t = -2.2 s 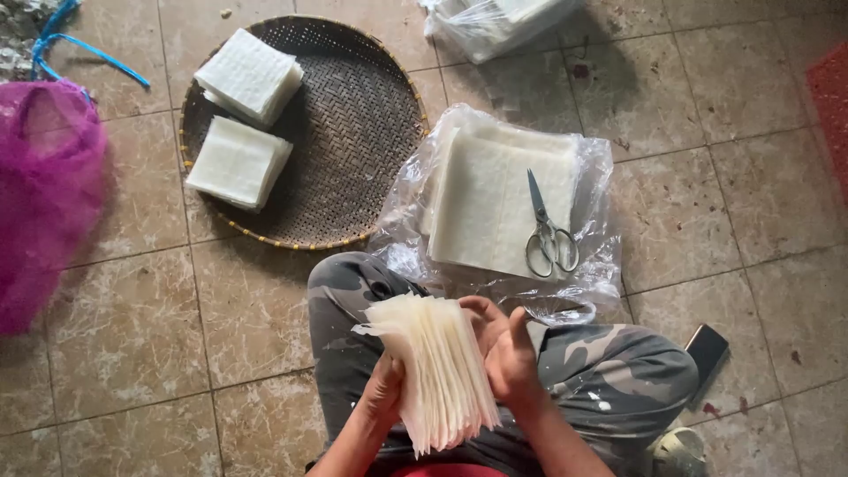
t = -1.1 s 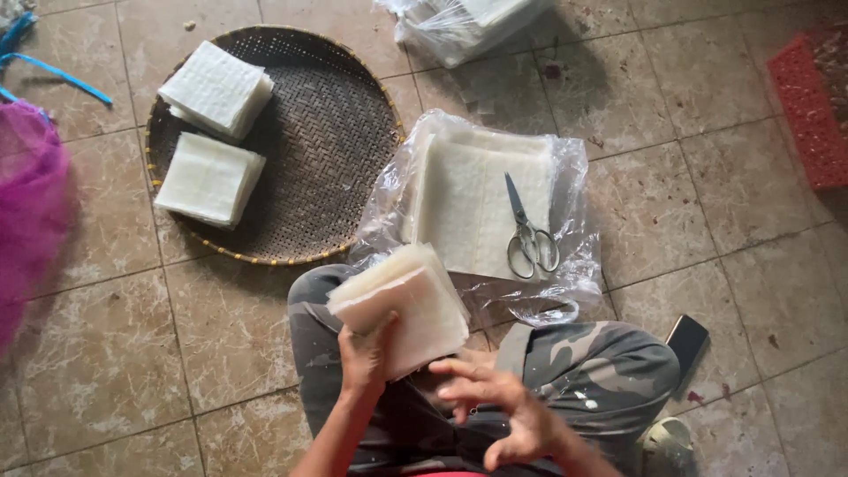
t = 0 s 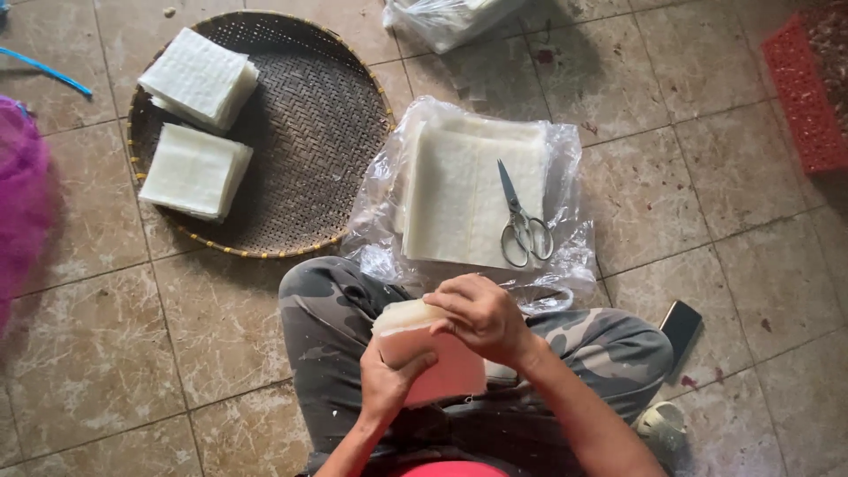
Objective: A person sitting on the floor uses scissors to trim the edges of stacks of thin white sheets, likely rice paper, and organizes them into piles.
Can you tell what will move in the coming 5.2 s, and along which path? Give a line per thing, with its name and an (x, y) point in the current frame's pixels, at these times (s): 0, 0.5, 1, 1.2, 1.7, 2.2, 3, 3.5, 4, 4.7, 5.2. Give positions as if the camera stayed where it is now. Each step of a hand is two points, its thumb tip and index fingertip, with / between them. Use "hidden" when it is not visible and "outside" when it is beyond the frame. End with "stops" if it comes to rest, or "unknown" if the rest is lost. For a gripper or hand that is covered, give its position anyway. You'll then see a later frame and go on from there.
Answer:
small stack of rice paper squares: (431, 352) (435, 374) (431, 425) (430, 429) (428, 417) (430, 412) (332, 291) (168, 166) (185, 178) (191, 173) (191, 173)
left hand: (433, 361)/(412, 336) (433, 386)/(421, 349) (392, 377)/(411, 375) (392, 381)/(404, 369) (389, 373)/(399, 372) (387, 390)/(374, 355) (304, 311)/(304, 297) (161, 170)/(167, 195) (176, 182)/(164, 211) (419, 232)/(409, 219) (443, 208)/(416, 199)
right hand: (427, 329)/(428, 299) (431, 327)/(430, 318) (428, 372)/(421, 368) (423, 379)/(417, 374) (439, 407)/(461, 330) (450, 403)/(466, 338) (394, 274)/(389, 228) (308, 352)/(305, 341) unknown

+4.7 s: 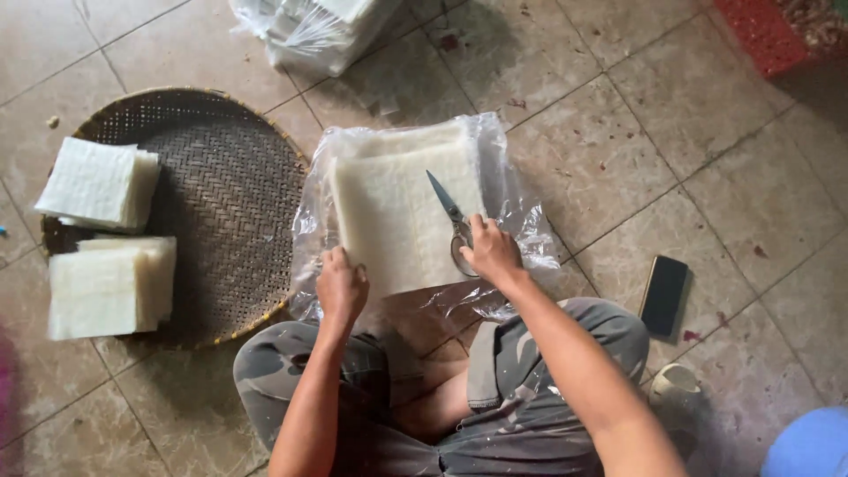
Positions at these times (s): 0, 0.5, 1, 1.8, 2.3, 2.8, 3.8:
metal scissors: (458, 224) (460, 223) (457, 221) (470, 203) (458, 216) stops
batch of large rice paper sheets: (404, 220) (409, 216) (404, 208) (377, 251) (332, 295) (323, 414) (274, 458)
left hand: (360, 270)/(346, 260) (376, 240)/(347, 238) (368, 214)/(358, 209) (331, 261)/(322, 250) (291, 361)/(275, 347) outside/(269, 470) outside
right hand: (462, 255)/(473, 230) (463, 251)/(472, 226) (462, 248)/(470, 224) (469, 230)/(478, 208) (443, 250)/(447, 245) (321, 400)/(319, 386) (278, 411)/(274, 409)

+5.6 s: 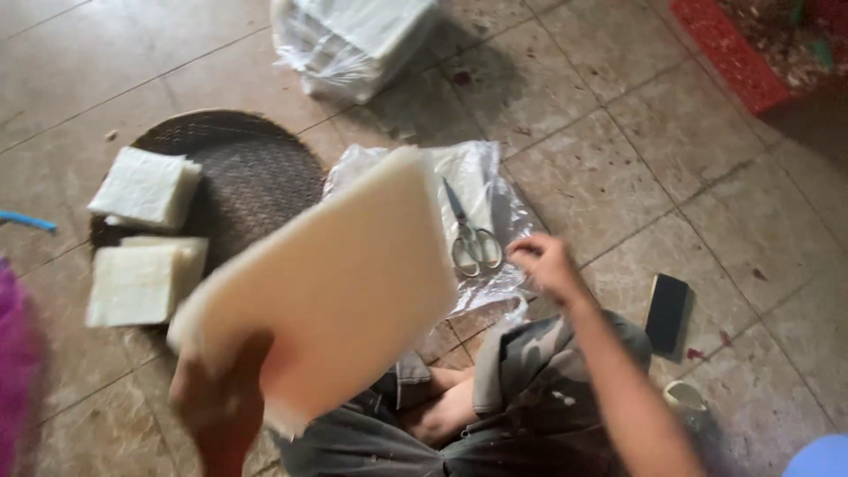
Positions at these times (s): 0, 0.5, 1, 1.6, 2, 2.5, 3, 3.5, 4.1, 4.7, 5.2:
metal scissors: (469, 232) (467, 223) (465, 215) (529, 193) (574, 178) (506, 192) (511, 195) (503, 198) (499, 203) (499, 205) (554, 223)
batch of large rice paper sheets: (331, 285) (402, 217) (380, 217) (404, 195) (449, 217) (450, 213) (450, 213) (455, 210) (455, 212) (450, 218) (433, 204)
left hand: (258, 350)/(236, 341) (355, 213)/(344, 204) (333, 224)/(319, 215) (336, 207)/(320, 184) (403, 204)/(392, 192) (395, 234)/(378, 217) (397, 240)/(388, 223) (415, 240)/(411, 228) (416, 243)/(408, 232) (409, 239)/(397, 232) (390, 226)/(382, 214)
right hand: (513, 262)/(511, 251) (593, 227)/(592, 218) (491, 247)/(491, 241) (504, 233)/(504, 237) (562, 205)/(572, 200) (520, 222)/(524, 210) (523, 224)/(526, 215) (521, 229)/(523, 213) (519, 233)/(522, 216) (515, 235)/(519, 217) (536, 245)/(530, 275)

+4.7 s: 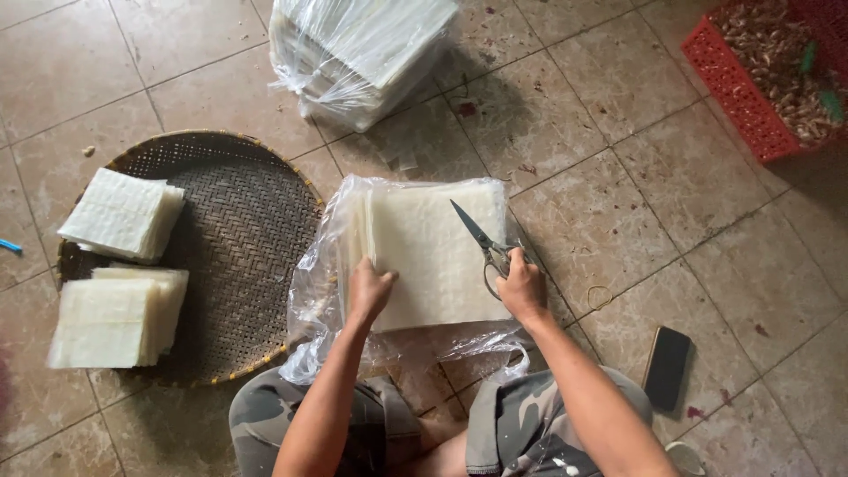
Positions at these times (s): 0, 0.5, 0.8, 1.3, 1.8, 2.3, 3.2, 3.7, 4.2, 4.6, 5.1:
metal scissors: (489, 249) (545, 290) (475, 389) (451, 353) (451, 356) (449, 352) (451, 340) (450, 338) (448, 314) (448, 320) (459, 310)
batch of large rice paper sheets: (439, 256) (421, 246) (407, 228) (422, 237) (426, 241) (423, 243) (434, 259) (437, 259) (436, 268) stops
left hand: (394, 275)/(382, 266) (374, 267)/(366, 253) (359, 263)/(352, 246) (371, 272)/(365, 256) (375, 275)/(368, 260) (374, 278)/(368, 262) (380, 291)/(376, 271) (383, 292)/(380, 274) (392, 291)/(381, 278) stops
right hand: (505, 279)/(510, 260) (525, 305)/(518, 336) (477, 397)/(458, 408) (449, 369)/(436, 361) (442, 373)/(438, 378) (448, 373)/(440, 373) (446, 347)/(441, 368) (437, 344)/(435, 363) (442, 310)/(436, 351) (444, 315)/(433, 342) (466, 294)/(446, 342)

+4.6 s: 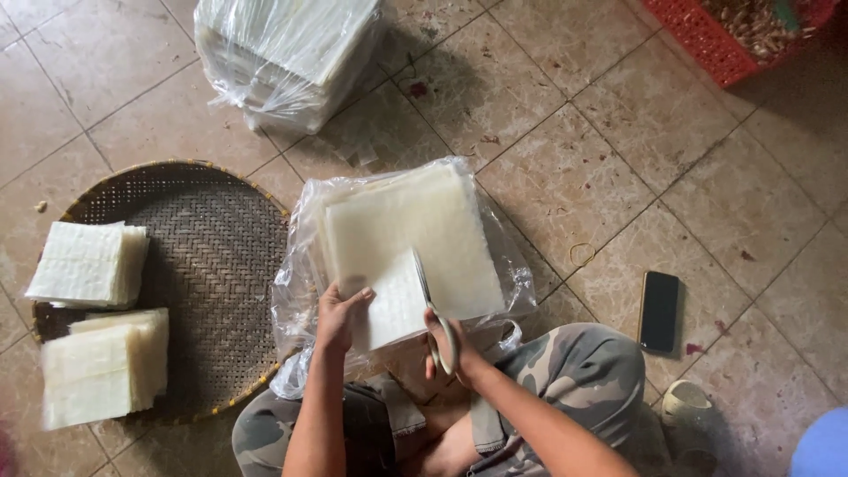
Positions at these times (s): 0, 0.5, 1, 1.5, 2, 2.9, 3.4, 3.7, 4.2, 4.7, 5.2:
metal scissors: (432, 311) (438, 301) (432, 289) (426, 279) (422, 262) (421, 250) (455, 258) (468, 269) (485, 315) (435, 321) (436, 320)
batch of large rice paper sheets: (413, 260) (412, 261) (414, 263) (412, 267) (409, 269) (381, 283) (403, 295) (399, 290) (355, 257) (383, 260) (389, 263)
left hand: (370, 290)/(358, 282) (371, 288)/(359, 282) (371, 290)/(359, 284) (371, 294)/(359, 287) (371, 296)/(358, 288) (371, 299)/(360, 293) (380, 332)/(371, 305) (383, 367)/(380, 345) (328, 308)/(316, 300) (347, 296)/(341, 294) (353, 299)/(346, 297)
right hand: (427, 307)/(422, 335) (442, 284)/(432, 334) (422, 279)/(416, 303) (420, 274)/(418, 309) (410, 248)/(414, 294) (416, 243)/(417, 269) (422, 289)/(432, 281) (427, 298)/(442, 306) (476, 316)/(468, 326) (417, 344)/(432, 342) (417, 343)/(434, 344)

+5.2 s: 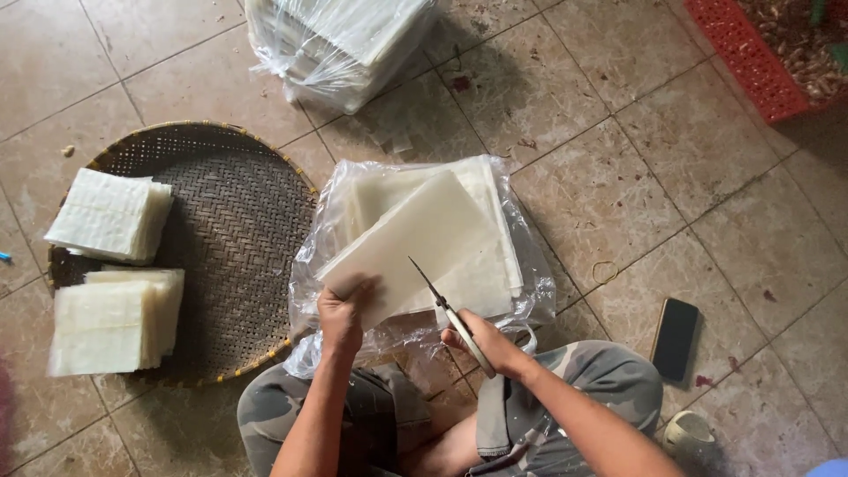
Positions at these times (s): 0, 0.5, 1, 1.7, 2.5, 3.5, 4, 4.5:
metal scissors: (448, 311) (445, 314) (440, 309) (427, 287) (429, 293) (431, 271) (456, 238) (458, 241)
batch of large rice paper sheets: (408, 249) (406, 248) (413, 263) (411, 271) (400, 275) (375, 284) (417, 257) (423, 259)
left hand: (368, 281)/(361, 277) (371, 282)/(359, 276) (379, 293)/(364, 284) (375, 295)/(361, 288) (369, 294)/(355, 288) (372, 296)/(359, 286) (423, 262)/(386, 251) (416, 255)/(399, 258)
right hand: (428, 332)/(443, 335) (431, 333)/(463, 345) (425, 322)/(443, 341) (422, 292)/(425, 314) (423, 287)/(432, 320) (416, 278)/(430, 292) (460, 260)/(471, 261) (463, 265)/(472, 262)

